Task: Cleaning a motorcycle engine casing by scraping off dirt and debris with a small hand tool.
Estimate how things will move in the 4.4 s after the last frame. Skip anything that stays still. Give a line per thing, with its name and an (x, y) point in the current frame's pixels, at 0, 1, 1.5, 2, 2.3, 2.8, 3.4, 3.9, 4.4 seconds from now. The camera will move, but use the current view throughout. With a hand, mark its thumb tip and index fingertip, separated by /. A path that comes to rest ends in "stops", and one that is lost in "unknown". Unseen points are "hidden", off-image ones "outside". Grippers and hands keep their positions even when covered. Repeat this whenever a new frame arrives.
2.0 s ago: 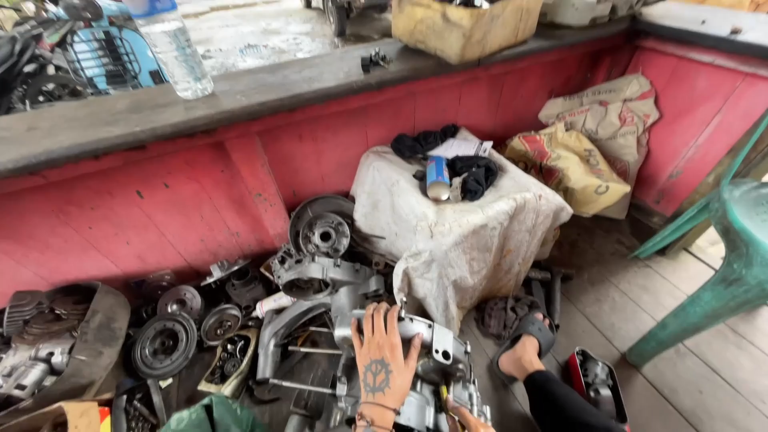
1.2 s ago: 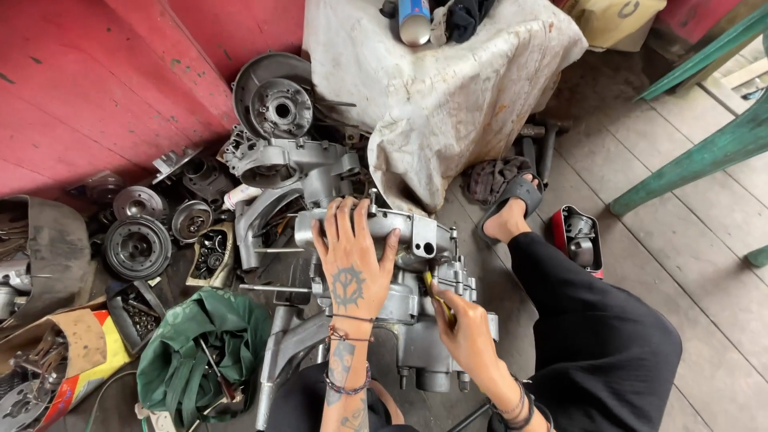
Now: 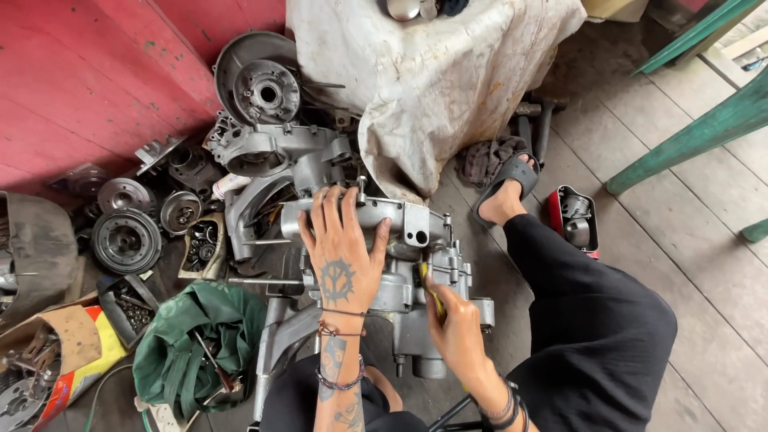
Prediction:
yellow-handled wire brush: (436, 300) (435, 304) (449, 313) (458, 303) (460, 294) (469, 297) (469, 292) (472, 311) (473, 292)
right hand: (432, 300)/(428, 290) (434, 306)/(430, 292) (444, 313)/(440, 296) (453, 292)/(450, 278) (450, 280)/(448, 275) (460, 283)/(456, 276) (456, 282)/(453, 276) (460, 290)/(458, 280) (461, 277)/(458, 269)

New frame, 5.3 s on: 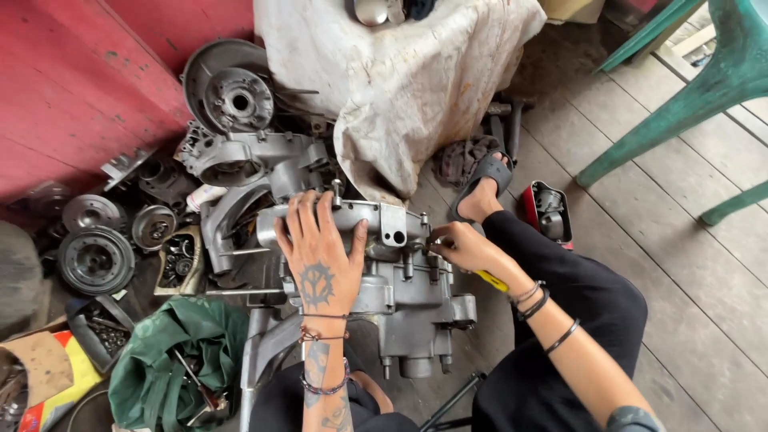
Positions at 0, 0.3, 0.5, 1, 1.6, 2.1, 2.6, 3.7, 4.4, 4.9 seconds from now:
yellow-handled wire brush: (474, 266) (475, 227) (472, 214) (472, 214) (476, 257) (476, 259) (468, 262) (478, 222) (486, 268) (475, 260)
right hand: (439, 245)/(432, 244) (440, 239)/(433, 240) (434, 238)/(435, 238) (438, 238)/(438, 239) (458, 260)/(457, 263) (455, 257)/(459, 259) (447, 264)/(455, 267) (430, 259)/(452, 247) (450, 283)/(473, 273) (449, 281)/(470, 267)

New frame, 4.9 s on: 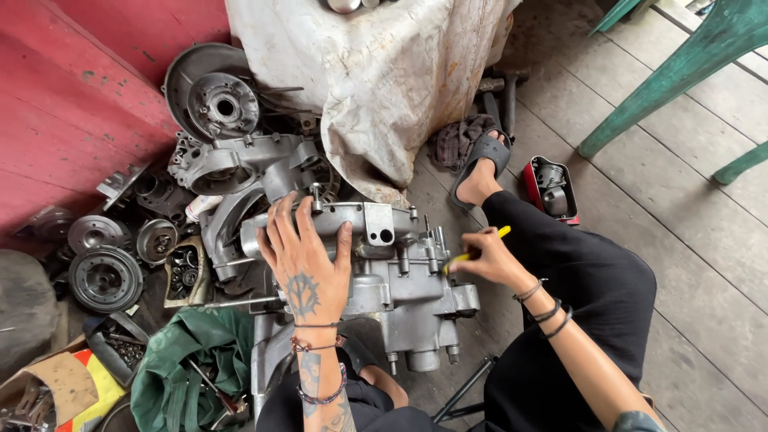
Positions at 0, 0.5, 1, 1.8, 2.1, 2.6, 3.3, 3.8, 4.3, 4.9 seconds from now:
yellow-handled wire brush: (475, 250) (473, 249) (473, 238) (468, 248) (464, 256) (478, 250) (473, 265) (481, 282) (469, 257) (468, 258)
right hand: (449, 273)/(471, 257) (446, 278)/(467, 258) (445, 272)/(462, 249) (441, 278)/(458, 255) (443, 257)/(460, 254) (445, 252)/(468, 255) (464, 259)/(471, 263) (467, 274)/(476, 278) (457, 255)/(465, 261) (456, 255)/(463, 259)

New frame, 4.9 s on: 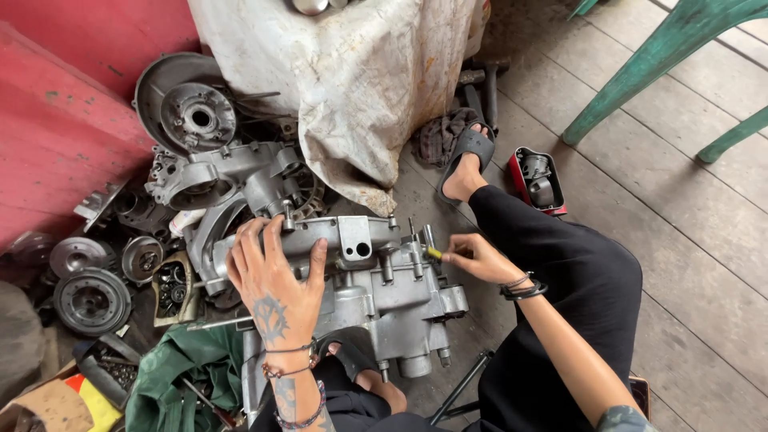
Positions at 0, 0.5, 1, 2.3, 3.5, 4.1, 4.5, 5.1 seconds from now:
yellow-handled wire brush: (456, 258) (455, 230) (456, 200) (424, 287) (412, 308) (446, 328) (458, 345) (456, 362)
silver motorcycle engine casing: (342, 293) (338, 296) (341, 302) (328, 311) (318, 305) (323, 298) (331, 292) (338, 295)
left hand: (330, 237)/(286, 220) (330, 236)/(288, 218) (340, 239)/(299, 217) (328, 235)/(288, 217) (307, 308)/(274, 271) (281, 307)/(261, 290) (293, 300)/(268, 292) (290, 306)/(251, 284)
right hand: (444, 256)/(451, 259) (426, 239)/(433, 238) (422, 229)/(429, 229) (427, 286)/(433, 286) (409, 308)/(406, 303) (416, 338)/(417, 340) (434, 334)/(436, 340) (437, 351)/(435, 349)

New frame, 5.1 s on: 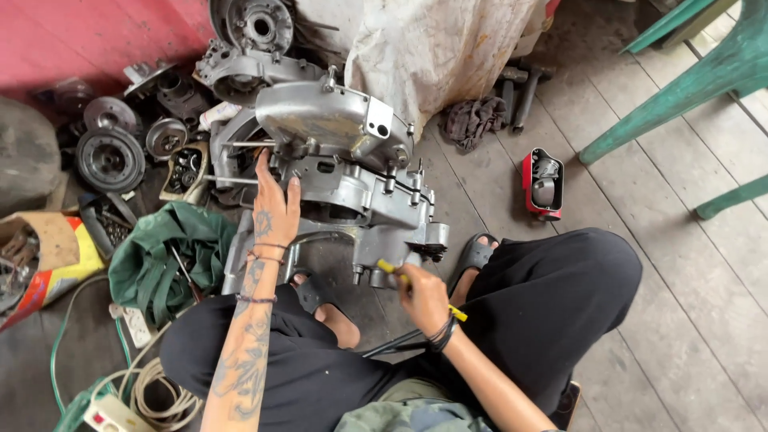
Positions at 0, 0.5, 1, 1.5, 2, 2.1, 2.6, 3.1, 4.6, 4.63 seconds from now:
yellow-handled wire brush: (419, 288) (389, 271) (354, 256) (337, 252) (332, 239) (334, 240) (346, 247) stops
left hand: (296, 182)/(269, 153) (348, 268)/(341, 251) (346, 267)/(350, 246) (334, 249)/(333, 244) (339, 249)/(343, 244) (337, 247)/(341, 242) (342, 247)/(348, 238) stops
right hand: (406, 275)/(404, 272) (401, 273)/(396, 253) (430, 256)/(430, 238) (449, 245)/(447, 237) (448, 244)/(445, 237) (448, 246)/(445, 238) (444, 245)/(442, 238) (444, 235)/(451, 225) stops

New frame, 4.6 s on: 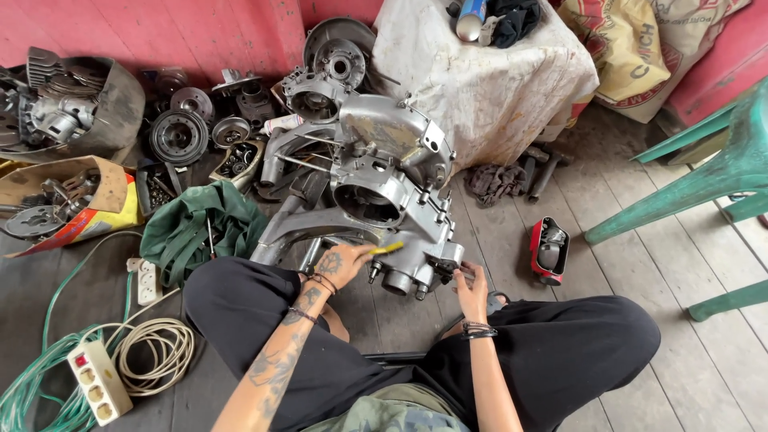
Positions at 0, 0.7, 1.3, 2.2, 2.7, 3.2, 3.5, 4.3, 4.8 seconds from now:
yellow-handled wire brush: (371, 251) (369, 262) (391, 261) (408, 284) (391, 285) (386, 278) (394, 277) (418, 268) (397, 269)
left hand: (371, 255)/(376, 250) (370, 264)/(370, 262) (399, 262)/(399, 254) (351, 242)/(342, 222) (349, 256)/(346, 224) (379, 267)/(343, 224) (380, 270)/(343, 223) (360, 260)/(348, 223) (358, 262)/(349, 223)
right hand: (457, 270)/(463, 264) (454, 268)/(463, 263) (412, 296)/(419, 274) (411, 280)/(407, 282) (386, 285)/(382, 287) (381, 279)/(382, 281) (391, 277)/(389, 277) (422, 260)/(422, 268) (406, 261)/(408, 267)

